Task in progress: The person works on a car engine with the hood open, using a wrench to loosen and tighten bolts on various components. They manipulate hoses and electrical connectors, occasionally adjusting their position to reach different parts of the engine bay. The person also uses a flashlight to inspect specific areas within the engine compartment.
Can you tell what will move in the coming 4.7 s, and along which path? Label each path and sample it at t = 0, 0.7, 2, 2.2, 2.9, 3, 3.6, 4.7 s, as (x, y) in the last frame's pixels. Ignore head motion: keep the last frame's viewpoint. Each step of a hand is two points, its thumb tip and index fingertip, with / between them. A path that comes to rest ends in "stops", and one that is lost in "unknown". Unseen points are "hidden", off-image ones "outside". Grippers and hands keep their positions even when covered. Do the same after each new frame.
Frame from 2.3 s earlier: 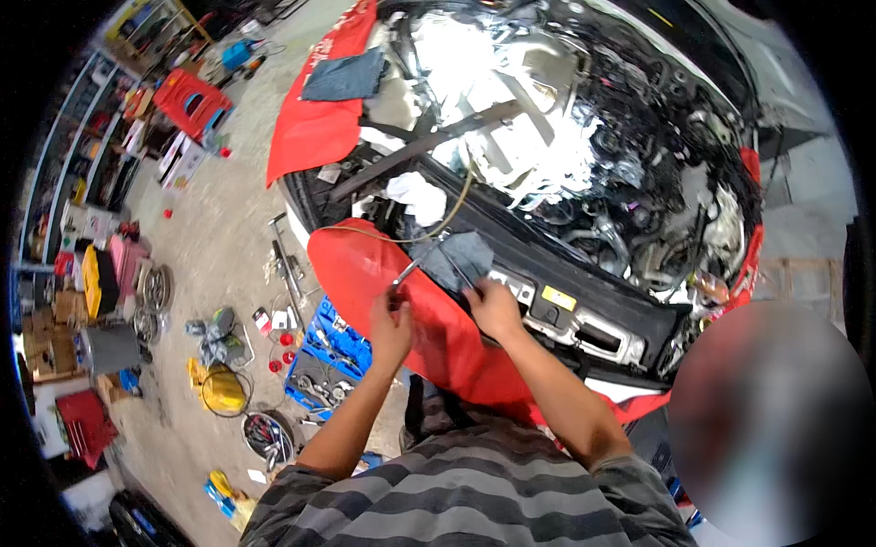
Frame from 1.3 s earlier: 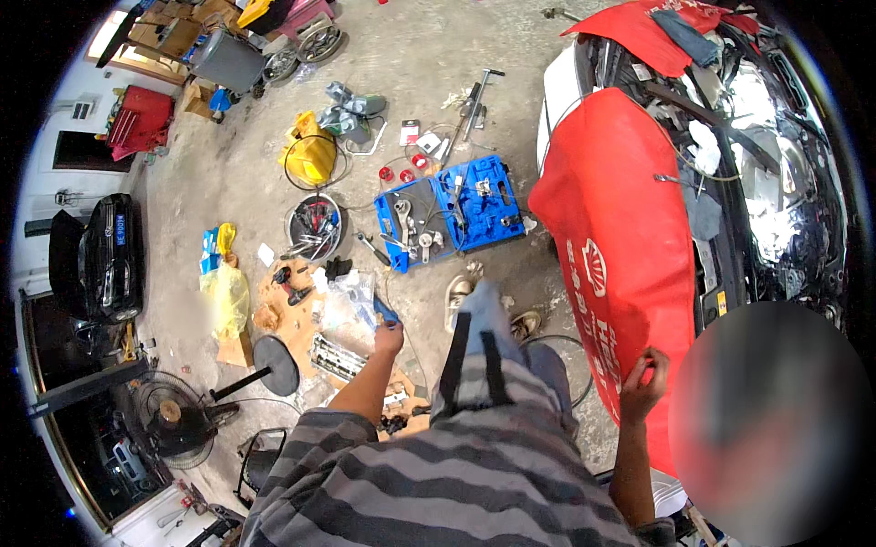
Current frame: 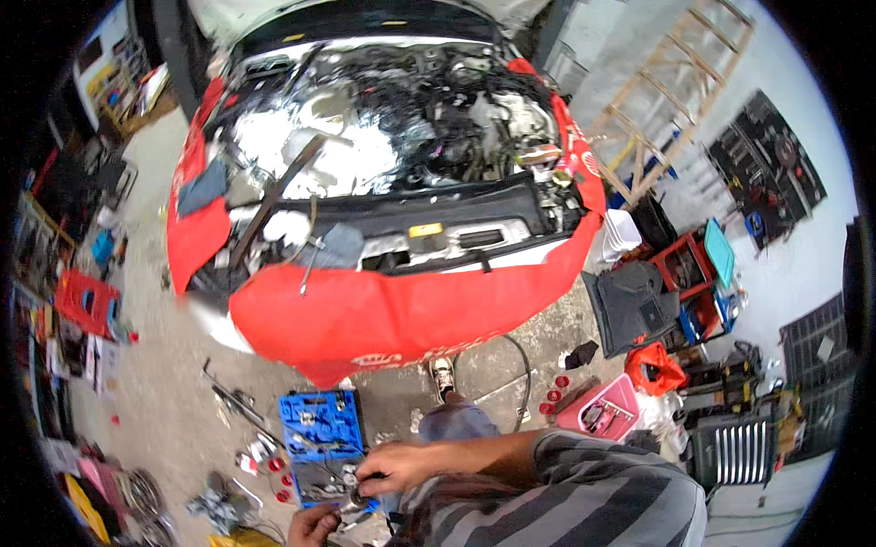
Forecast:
chrome ratchet wrench: hidden (529, 212) (515, 185) stops
chrome socket driver with extension: (350, 509) (426, 271) hidden hidden hidden hidden hidden hidden
left hand: (331, 518)/(337, 513) (424, 271)/(419, 271) (375, 214)/(373, 217) (379, 192)/(374, 192) (362, 201)/(358, 199) (366, 204)/(360, 203) (375, 199)/(368, 197) (379, 202)/(373, 205)
right hand: (364, 492)/(374, 485) (533, 225)/(536, 226) (455, 181)/(452, 176) (459, 183)/(456, 178) (453, 180)/(449, 176) (459, 182)/(456, 178) (392, 209)/(390, 215) (377, 201)/(371, 207)

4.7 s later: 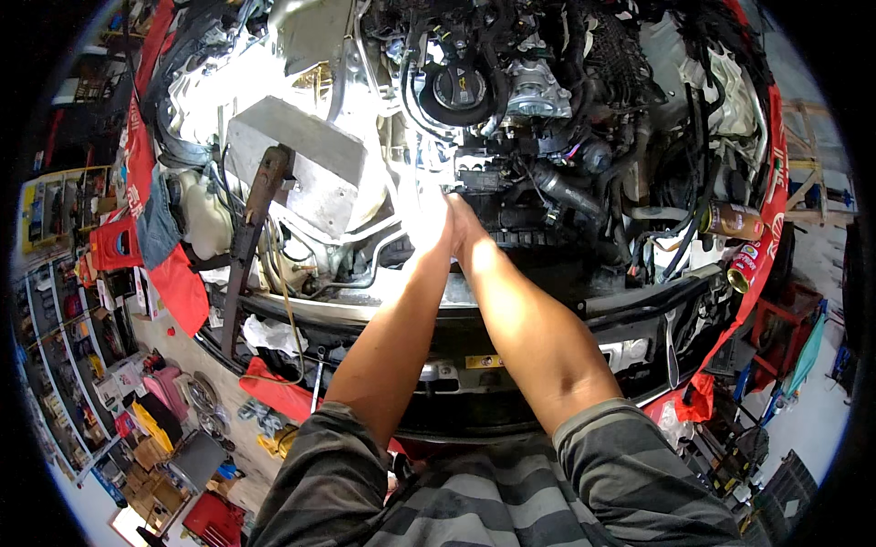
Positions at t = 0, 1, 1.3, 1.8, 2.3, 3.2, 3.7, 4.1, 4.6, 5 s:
left hand: (440, 190)/(430, 188) (408, 304)/(402, 287) (404, 304)/(397, 289) (407, 308)/(400, 288) (400, 314)/(395, 295) (400, 330)/(402, 321) (403, 322)/(404, 312) (401, 318)/(399, 309) (404, 311)/(398, 302) (410, 303)/(403, 289)
right hand: (435, 199)/(424, 205) (419, 182)/(413, 179) (410, 200)/(409, 192) (414, 189)/(413, 197) (410, 195)/(409, 196) (429, 212)/(423, 214) (427, 205)/(423, 205) (435, 192)/(429, 199) (436, 179)/(430, 186) (424, 181)/(424, 181)

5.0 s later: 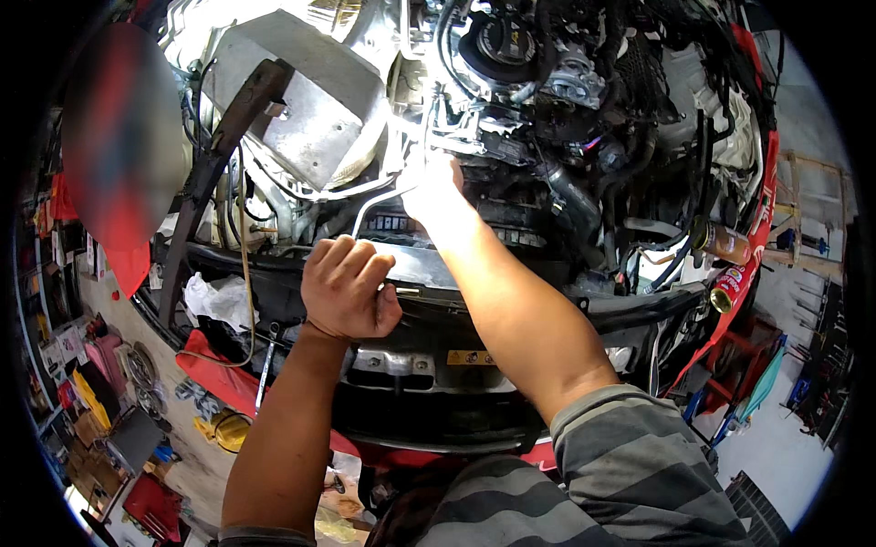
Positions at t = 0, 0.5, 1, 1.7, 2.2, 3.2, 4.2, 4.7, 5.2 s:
chrome socket driver with extension: hidden hidden hidden hidden hidden (471, 186) (519, 202) (539, 189) (473, 167)
left hand: (392, 280)/(384, 262) (384, 284)/(374, 266) (379, 286)/(371, 266) (370, 288)/(363, 269) (383, 290)/(373, 269) (377, 275)/(377, 255) (465, 192)/(445, 140) (504, 173)/(470, 158) (464, 215)/(460, 206)
right hand: (410, 154)/(408, 155) (424, 139)/(400, 145) (410, 141)/(394, 143) (394, 145)/(384, 147) (407, 151)/(397, 156) (466, 206)/(458, 214) (521, 217)/(514, 228) (537, 210)/(526, 219) (467, 180)/(461, 176)

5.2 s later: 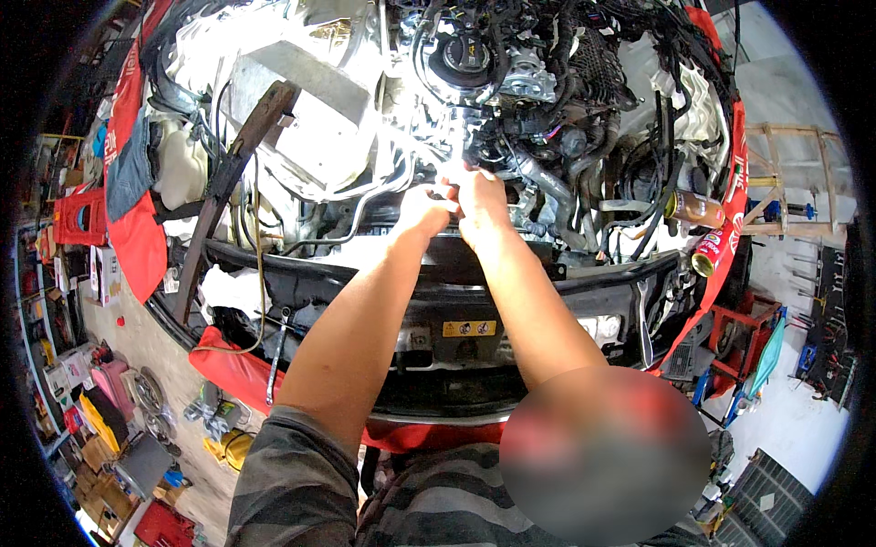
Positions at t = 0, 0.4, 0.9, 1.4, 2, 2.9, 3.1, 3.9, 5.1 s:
chrome socket driver with extension: (460, 161) (447, 149) (433, 157) (438, 136) (440, 138) (433, 139) (432, 136) (430, 139) (437, 143)
left hand: (455, 205)/(451, 198) (440, 200)/(443, 190) (448, 196)/(447, 195) (461, 201)/(449, 188) (461, 195)/(448, 182) (460, 192)/(444, 175) (463, 189)/(446, 172) (472, 188)/(441, 160) (436, 159)/(425, 170)
right hand: (454, 171)/(449, 168) (447, 159)/(437, 170) (446, 164)/(437, 163) (451, 144)/(443, 149) (454, 134)/(436, 141) (442, 137)/(430, 142) (444, 140)/(431, 148) (443, 146)/(429, 152) (443, 160)/(433, 158)

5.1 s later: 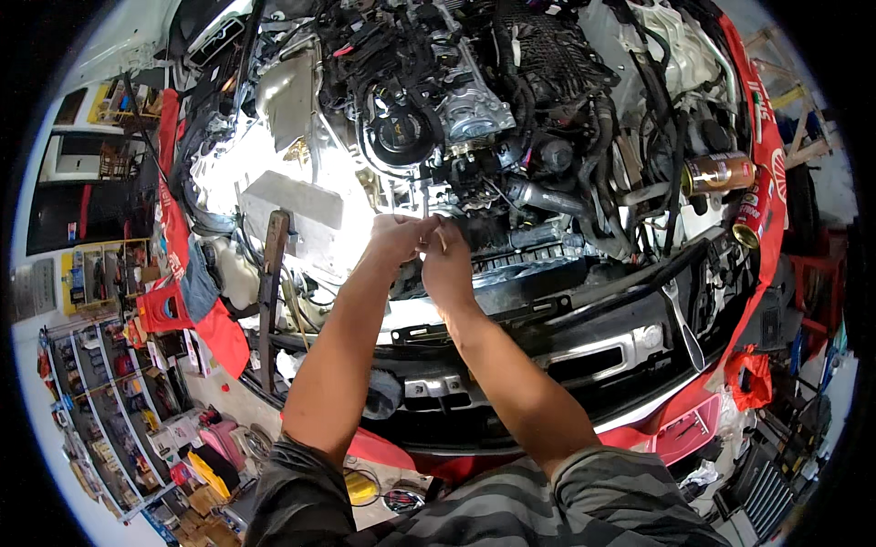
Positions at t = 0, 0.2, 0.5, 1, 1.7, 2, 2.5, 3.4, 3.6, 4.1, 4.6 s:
chrome socket driver with extension: (426, 208) (430, 203) (428, 203) (417, 202) (427, 201) (431, 200) (425, 202) (489, 198) (500, 196) (470, 190) (472, 188)
left hand: (431, 222)/(426, 233) (437, 217)/(428, 232) (437, 209)/(434, 225) (422, 207)/(428, 222) (432, 201)/(436, 216) (434, 200)/(437, 215) (429, 199)/(432, 214) (457, 220)/(443, 216) (419, 215)/(423, 214) (422, 215)/(427, 217) (429, 288)/(424, 270)
right hand: (431, 225)/(426, 223) (422, 233)/(423, 233) (438, 225)/(423, 233) (432, 222)/(416, 232) (437, 220)/(422, 230) (439, 218)/(425, 225) (440, 215)/(423, 219) (487, 214)/(482, 221) (495, 207)/(489, 215) (477, 203)/(472, 209) (475, 206)/(471, 202)

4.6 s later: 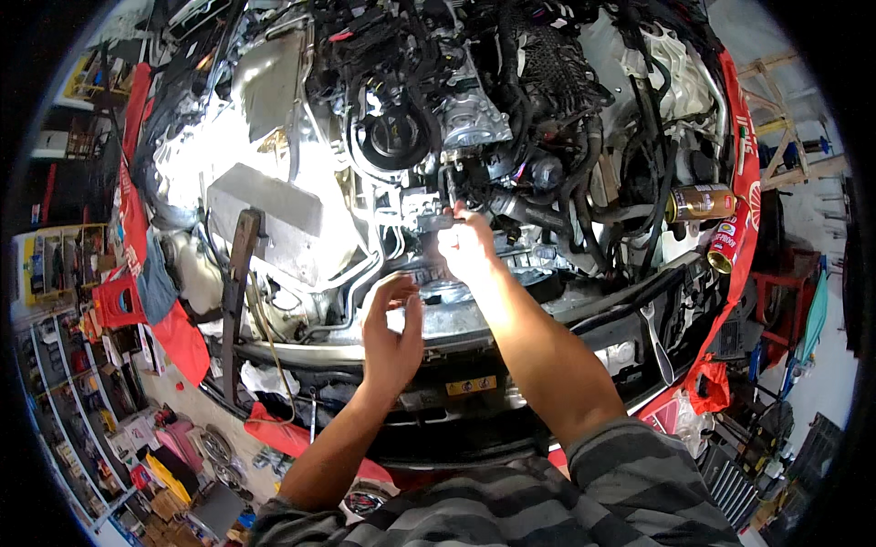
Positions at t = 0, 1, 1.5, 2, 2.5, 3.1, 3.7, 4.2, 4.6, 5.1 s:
chrome socket driver with extension: (452, 194) hidden hidden hidden hidden (461, 188) (450, 181) (452, 180) stops
left hand: (410, 303)/(403, 283) (313, 366)/(307, 382) (323, 370)/(307, 379) (328, 367)/(311, 377) (325, 367)/(309, 379) (318, 364)/(307, 385) stops
right hand: (453, 213)/(449, 208) (445, 203)/(448, 214) (461, 190)/(462, 202) (469, 193)/(466, 207) (466, 205)/(466, 200) (452, 205)/(454, 196) (452, 196)/(449, 196) (452, 193)/(450, 195) (459, 188)/(451, 201) (457, 188)/(455, 194)

